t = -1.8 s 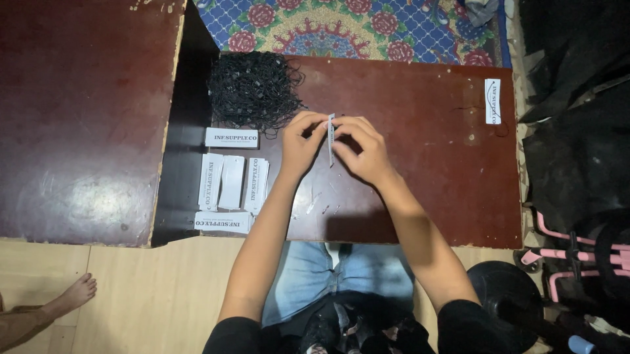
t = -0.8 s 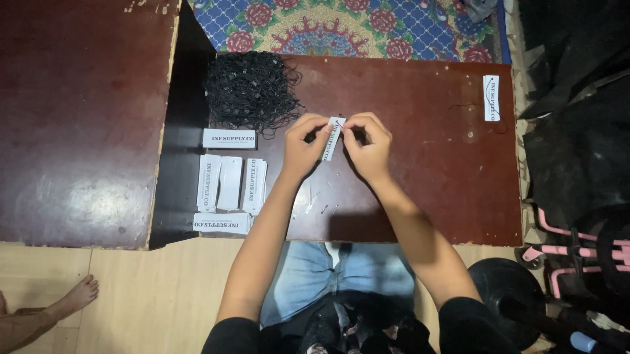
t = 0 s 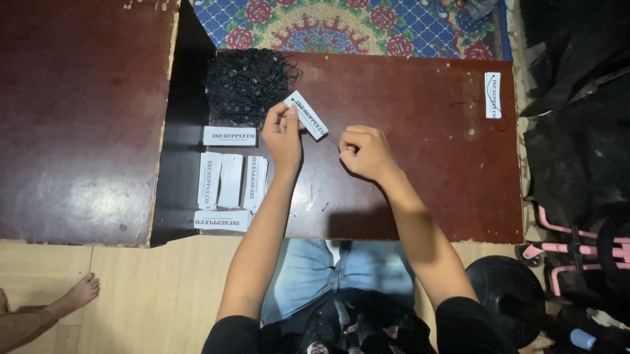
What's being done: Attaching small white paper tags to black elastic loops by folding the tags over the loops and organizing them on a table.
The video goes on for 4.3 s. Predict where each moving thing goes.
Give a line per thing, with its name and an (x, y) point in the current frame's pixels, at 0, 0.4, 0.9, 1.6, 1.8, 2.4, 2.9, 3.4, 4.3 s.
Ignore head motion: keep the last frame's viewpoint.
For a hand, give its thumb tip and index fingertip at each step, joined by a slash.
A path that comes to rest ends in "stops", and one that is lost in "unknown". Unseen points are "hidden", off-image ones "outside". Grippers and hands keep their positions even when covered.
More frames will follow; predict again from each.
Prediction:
white paper tag: (306, 115) (304, 115) (330, 121) (482, 71) (539, 81) (498, 92) stops
black elastic loop: (332, 138) (331, 139) (369, 122) (439, 91) (452, 94) (478, 101) (486, 96) stops
black elastic loop: hidden hidden hidden hidden hidden hidden (314, 120) (303, 117) (324, 147)
left hand: (292, 108)/(294, 104) (290, 109)/(290, 105) (325, 122)/(324, 119) (318, 114)/(322, 116) (319, 116)/(323, 121) (317, 113)/(322, 120) (293, 106)/(302, 115) (288, 104)/(297, 112) (306, 106)/(315, 108)
right hand: (347, 146)/(348, 154) (343, 151)/(344, 152) (325, 139)/(336, 131) (454, 90)/(463, 93) (511, 99)/(517, 98) (491, 97)/(498, 97) (345, 103)/(344, 95) (308, 121)/(306, 115) (336, 158)/(337, 162)

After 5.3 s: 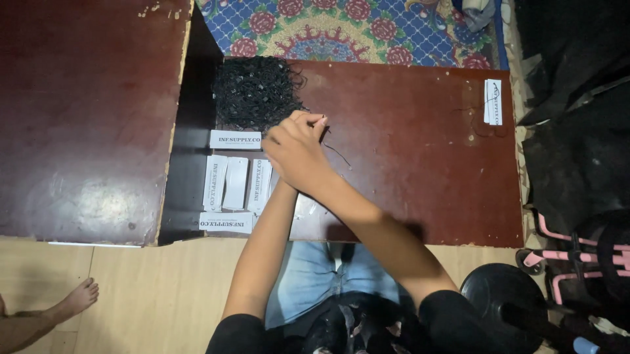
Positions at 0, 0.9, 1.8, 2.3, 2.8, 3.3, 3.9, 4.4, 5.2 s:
white paper tag: (236, 140) (231, 124) (333, 121) (333, 126) (338, 123) (338, 128) (344, 136) (337, 134) (344, 137)
left hand: (307, 124)/(296, 130) (325, 121)/(323, 117) (324, 119)/(324, 111) (323, 121)/(327, 115) (323, 122)/(325, 113) (325, 123)/(328, 116) (333, 131)/(336, 125) (334, 133)/(336, 129) (336, 135)/(338, 130)
right hand: (268, 148)/(269, 147) (254, 123)/(255, 126) (346, 134)/(342, 131) (347, 136)/(344, 134) (352, 137)/(341, 125) (349, 142)/(340, 129) (340, 136)/(348, 137) (338, 137)/(338, 134) (339, 136)/(343, 127)

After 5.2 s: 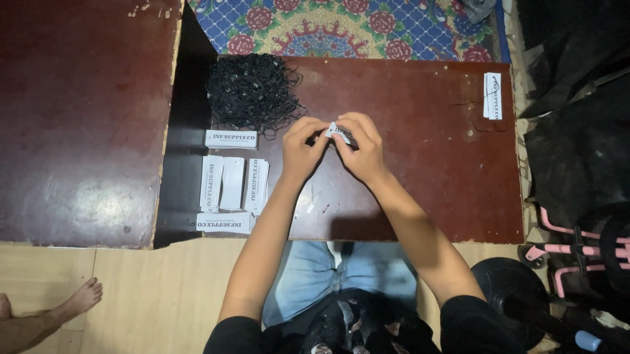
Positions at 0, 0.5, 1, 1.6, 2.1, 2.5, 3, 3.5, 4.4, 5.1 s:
white paper tag: (339, 133) (341, 135) (345, 133) (338, 127) (338, 123) (329, 118) (322, 116) (325, 118) (438, 64) (506, 90)
black elastic loop: hidden hidden hidden hidden (332, 147) (354, 128) (349, 127) (344, 128) hidden hidden
left hand: (330, 131)/(332, 125) (331, 131)/(332, 126) (333, 133)/(335, 127) (335, 132)/(339, 126) (328, 123)/(331, 119) (304, 114)/(308, 113) (297, 113)/(302, 112) (301, 114)/(305, 111) (320, 116)/(325, 116) (319, 118)/(325, 120)
right hand: (333, 132)/(337, 123) (335, 134)/(338, 124) (338, 131)/(339, 121) (339, 130)/(338, 124) (341, 129)/(341, 131) (371, 123)/(379, 125) (360, 126)/(360, 122) (353, 127)/(352, 124) (426, 91)/(433, 90) (496, 106)/(502, 105)

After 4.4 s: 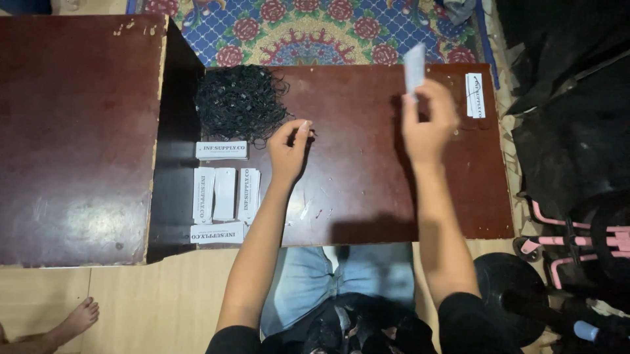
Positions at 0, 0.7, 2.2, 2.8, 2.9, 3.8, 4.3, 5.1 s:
white paper tag: (414, 69) (485, 89) (473, 97) stops
black elastic loop: hidden hidden (302, 130) (314, 130) (310, 127) (315, 120) (322, 113) (328, 134)
left hand: (306, 124)/(311, 123) (306, 125)/(312, 127) (281, 121)/(289, 124) (313, 127)/(314, 131) (308, 126)/(310, 128) (272, 121)/(279, 122) (281, 122)/(273, 110) (325, 143)/(327, 133)
right hand: (407, 94)/(413, 94) (478, 105)/(484, 103) (315, 136)/(313, 125) (319, 126)/(318, 130) (313, 132)/(313, 135) (346, 118)/(347, 119) (366, 103)/(366, 106) (338, 117)/(330, 116)

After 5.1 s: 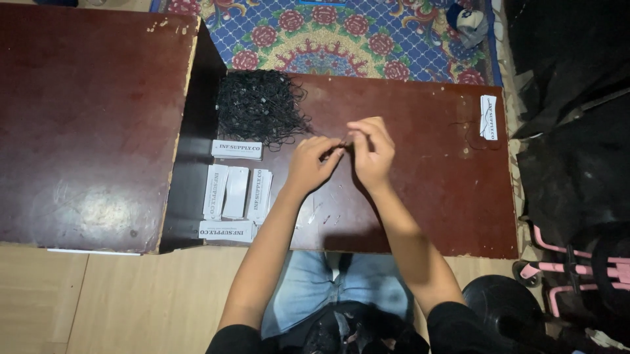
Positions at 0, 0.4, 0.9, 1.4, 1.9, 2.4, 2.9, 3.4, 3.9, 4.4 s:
white paper tag: (237, 148) (237, 148) (237, 148) (237, 148) (237, 148) (237, 148) (237, 148) (237, 148) (242, 129) (342, 118)
black elastic loop: (345, 142) (363, 136) (359, 138) (340, 139) (341, 148) (341, 146) (354, 142) (356, 142) (357, 142) (335, 142)
left hand: (341, 150)/(344, 141) (328, 138)/(330, 127) (325, 136)/(310, 109) (332, 143)/(333, 122) (346, 154)/(345, 141) (341, 145)/(341, 141) (299, 138)/(300, 137) (330, 134)/(329, 132) (316, 130)/(314, 126) (322, 130)/(324, 130)
right hand: (358, 126)/(351, 123) (420, 121)/(419, 113) (385, 121)/(383, 118) (343, 131)/(342, 125) (339, 134)/(340, 123) (340, 132)/(340, 117) (260, 152)/(261, 147) (255, 161)/(253, 161) (269, 135)/(268, 133) (355, 125)/(357, 125)

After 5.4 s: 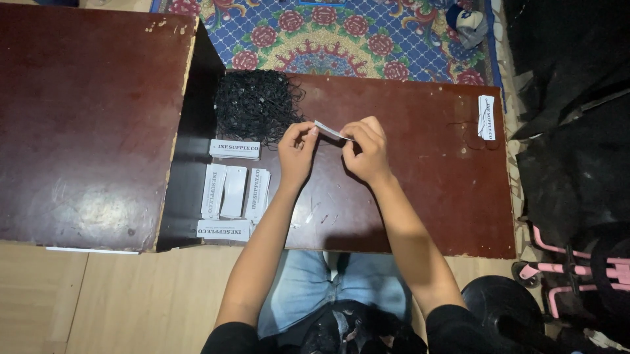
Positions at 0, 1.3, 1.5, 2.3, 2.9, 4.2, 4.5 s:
white paper tag: (332, 132) (323, 142) (330, 149) (336, 152) (313, 134) (323, 133) (329, 140)
black elastic loop: (333, 144) (367, 138) hidden hidden (331, 152) (328, 144) (331, 146)
left hand: (315, 128)/(317, 125) (317, 134)/(320, 129) (323, 136)/(326, 131) (332, 141)/(336, 131) (298, 126)/(301, 123) (319, 139)/(319, 136) (322, 143)/(324, 141)
right hand: (349, 139)/(343, 139) (330, 151)/(321, 138) (328, 140)/(326, 133) (337, 133)/(338, 134) (344, 139)/(344, 139) (322, 143)/(337, 138) (330, 142)/(341, 139)

